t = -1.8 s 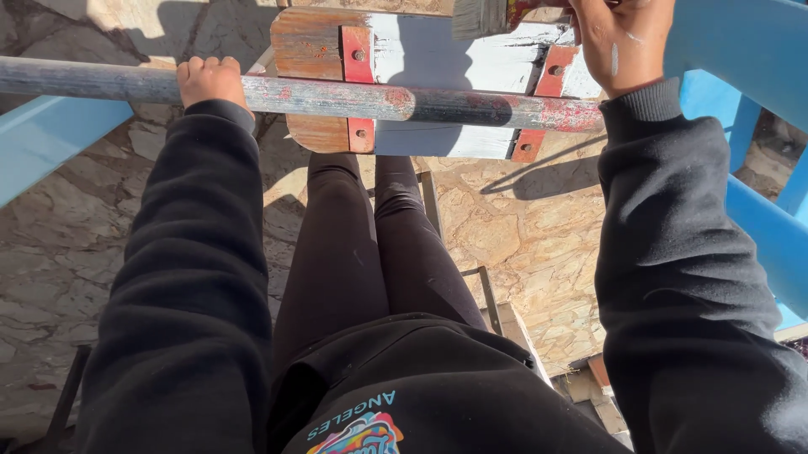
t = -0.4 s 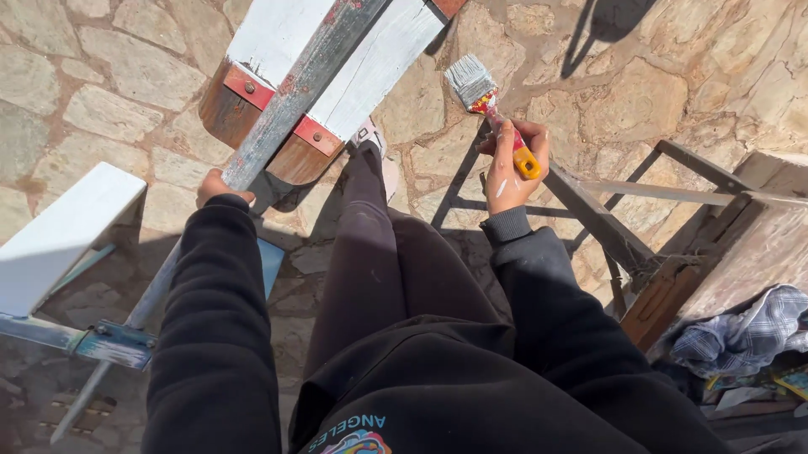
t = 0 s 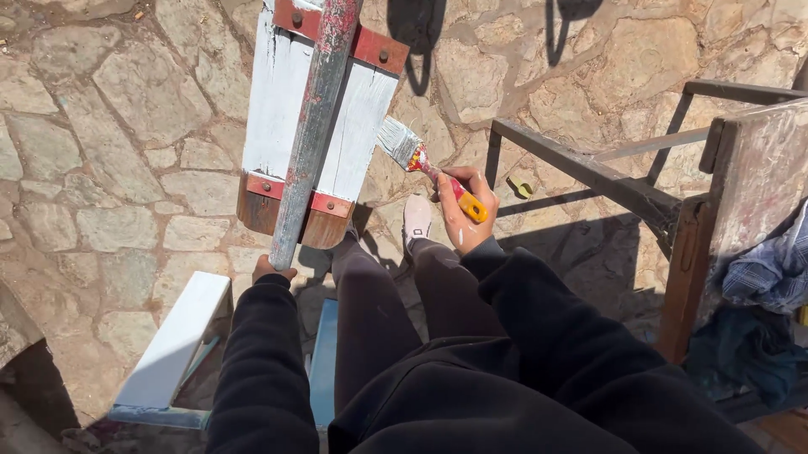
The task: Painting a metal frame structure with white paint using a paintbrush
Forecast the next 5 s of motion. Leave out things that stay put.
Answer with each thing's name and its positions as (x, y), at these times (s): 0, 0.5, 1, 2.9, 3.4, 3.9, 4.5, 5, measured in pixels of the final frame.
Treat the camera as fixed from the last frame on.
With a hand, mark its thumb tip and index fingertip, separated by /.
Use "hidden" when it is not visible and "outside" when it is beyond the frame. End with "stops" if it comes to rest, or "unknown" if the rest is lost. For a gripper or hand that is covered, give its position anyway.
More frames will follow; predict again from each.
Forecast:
paintbrush with red and yellow handle: (429, 170) (393, 189) (355, 199) outside outside outside outside outside
metal seesaw bar with wooden seat: (318, 113) (328, 121) (326, 125) (335, 146) stops
right hand: (440, 175)/(446, 172) (395, 196)/(399, 195) (357, 209)/(362, 201) outside outside outside outside outside

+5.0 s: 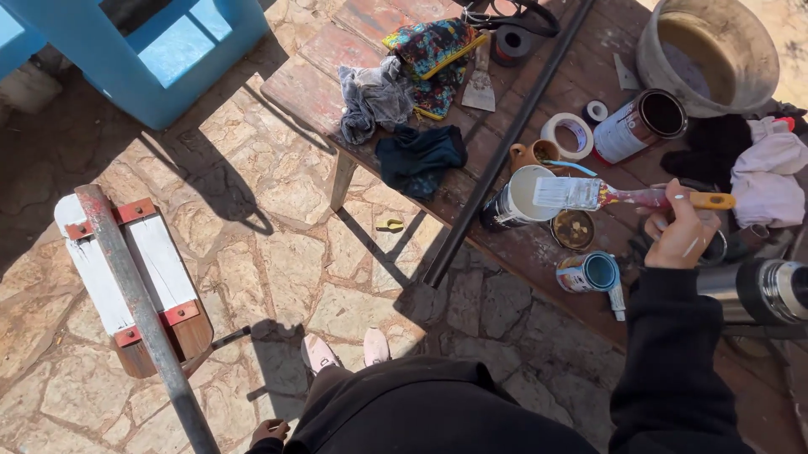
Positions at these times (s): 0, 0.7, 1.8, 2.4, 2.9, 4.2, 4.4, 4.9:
paintbrush with red and yellow handle: (625, 197) (582, 159) (151, 203) (123, 199) (119, 195) (126, 204) (112, 197) (108, 201)
metal seesaw bar with wooden seat: (130, 277) (130, 277) (150, 260) (139, 258) (140, 258) (139, 264) stops
left hand: (292, 415)/(289, 416) (282, 427)/(273, 429) (251, 396)/(244, 403) (240, 404)/(235, 404) stops
right hand: (671, 182)/(663, 193) (622, 185)/(603, 188) (154, 192)/(160, 190) (125, 191)/(134, 191) (119, 189)/(130, 189) (126, 198)/(137, 199) (114, 191)/(127, 193) (107, 190)/(120, 191)

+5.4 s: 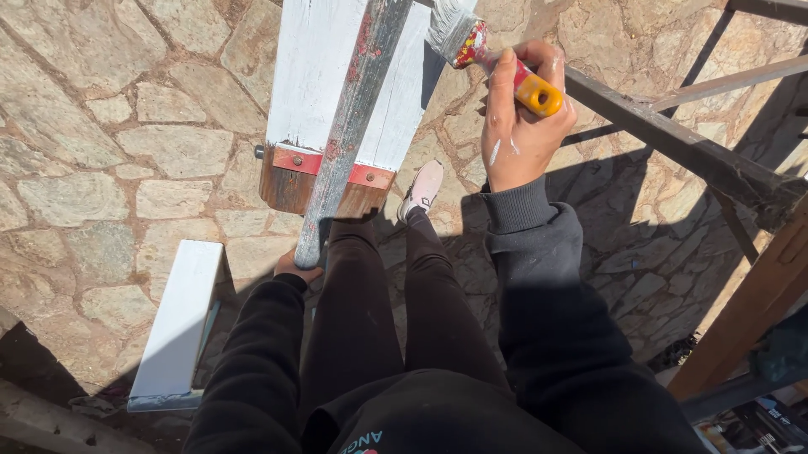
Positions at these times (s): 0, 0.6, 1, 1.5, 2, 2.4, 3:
paintbrush with red and yellow handle: (487, 58) (501, 56) (503, 57) (476, 49) (489, 48) (477, 91) (517, 134)
metal seesaw bar with wooden seat: (364, 78) (367, 81) (369, 79) (369, 81) (378, 77) (378, 86) (376, 78)
right hand: (515, 55)/(516, 64) (531, 58)/(533, 62) (537, 57)/(537, 65) (510, 55)/(510, 56) (530, 60)/(531, 61) (512, 99)/(510, 100) (549, 141)/(548, 141)

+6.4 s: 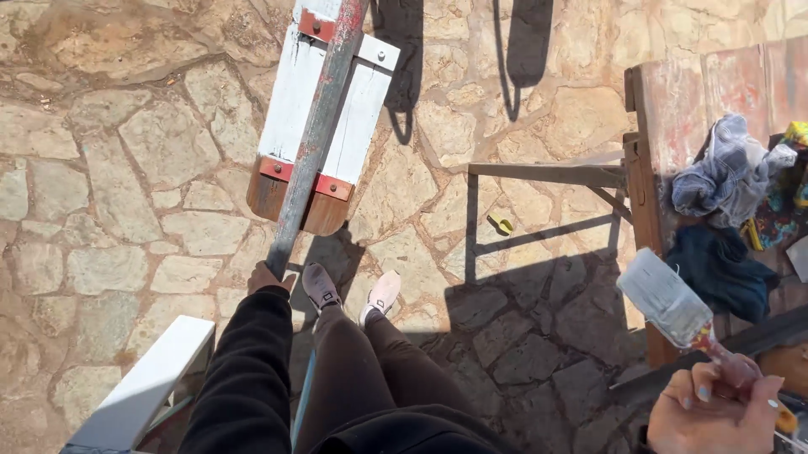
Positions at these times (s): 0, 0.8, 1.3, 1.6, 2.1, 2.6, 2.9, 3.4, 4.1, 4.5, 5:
paintbrush with red and yellow handle: (713, 349) (334, 195) (330, 191) (334, 189) (349, 196) (352, 197) (354, 193) (365, 192) (359, 207) (339, 204) (334, 205)
metal seesaw bar with wooden seat: (326, 108) (345, 138) (342, 148) (337, 154) (330, 159) (329, 160) (328, 163) (328, 167) stops
left hand: (296, 274)/(265, 265) (299, 280)/(279, 273) stops
right hand: (774, 382)/(734, 372) (344, 201)/(348, 198) (341, 195)/(343, 195) (341, 192)/(343, 192) (358, 199)/(360, 201) (362, 197)/(364, 200) (368, 194)/(369, 197) (376, 192)/(378, 196) (369, 208)/(371, 211) (351, 208)/(354, 209) (347, 206)/(349, 210)

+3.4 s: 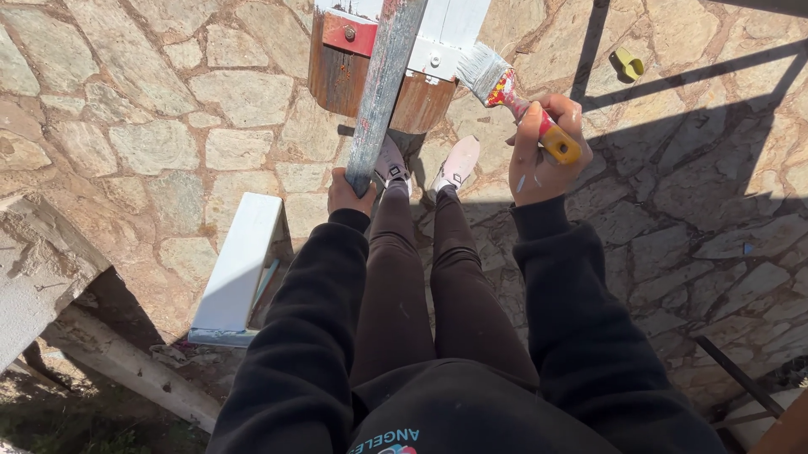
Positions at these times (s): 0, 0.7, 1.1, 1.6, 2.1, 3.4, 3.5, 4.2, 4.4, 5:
paintbrush with red and yellow handle: (515, 103) (497, 125) (466, 124) (457, 125) (481, 112) (303, 39) (293, 30) (292, 53) (295, 51) (306, 42)
metal seesaw bar with wooden seat: (404, 6) (403, 16) (404, 19) (404, 19) (414, 11) outside outside outside outside outside
left hand: (374, 186)/(349, 176) (374, 186)/(350, 176) (376, 186)/(351, 175) (374, 185)/(351, 176) (378, 184)/(353, 172) (397, 173)/(366, 153) stops
right hand: (539, 106)/(538, 111) (516, 128)/(518, 133) (488, 133)/(491, 133) (483, 129)/(484, 134) (507, 115)/(508, 118) (282, 30)/(316, 14) (273, 23)/(308, 7) (280, 51)/(307, 35) (285, 46)/(317, 31) (283, 31)/(321, 18)

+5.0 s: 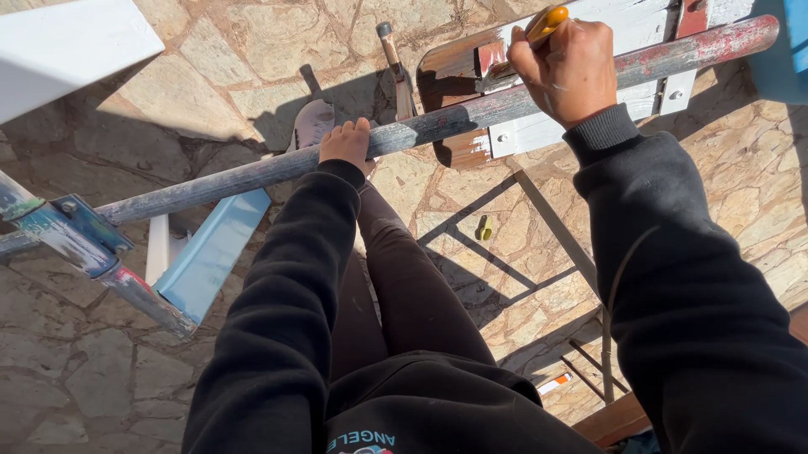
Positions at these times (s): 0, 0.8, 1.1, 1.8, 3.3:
paintbrush with red and yellow handle: (518, 53) (540, 36) (534, 34) (538, 34) (549, 71)
metal seesaw bar with wooden seat: (583, 82) (574, 85) (572, 84) (570, 88) (565, 88)
right hand: (515, 28)/(548, 60) (560, 18)/(556, 54) (562, 1)/(576, 32) (581, 29)/(589, 59) (569, 52)/(576, 69)

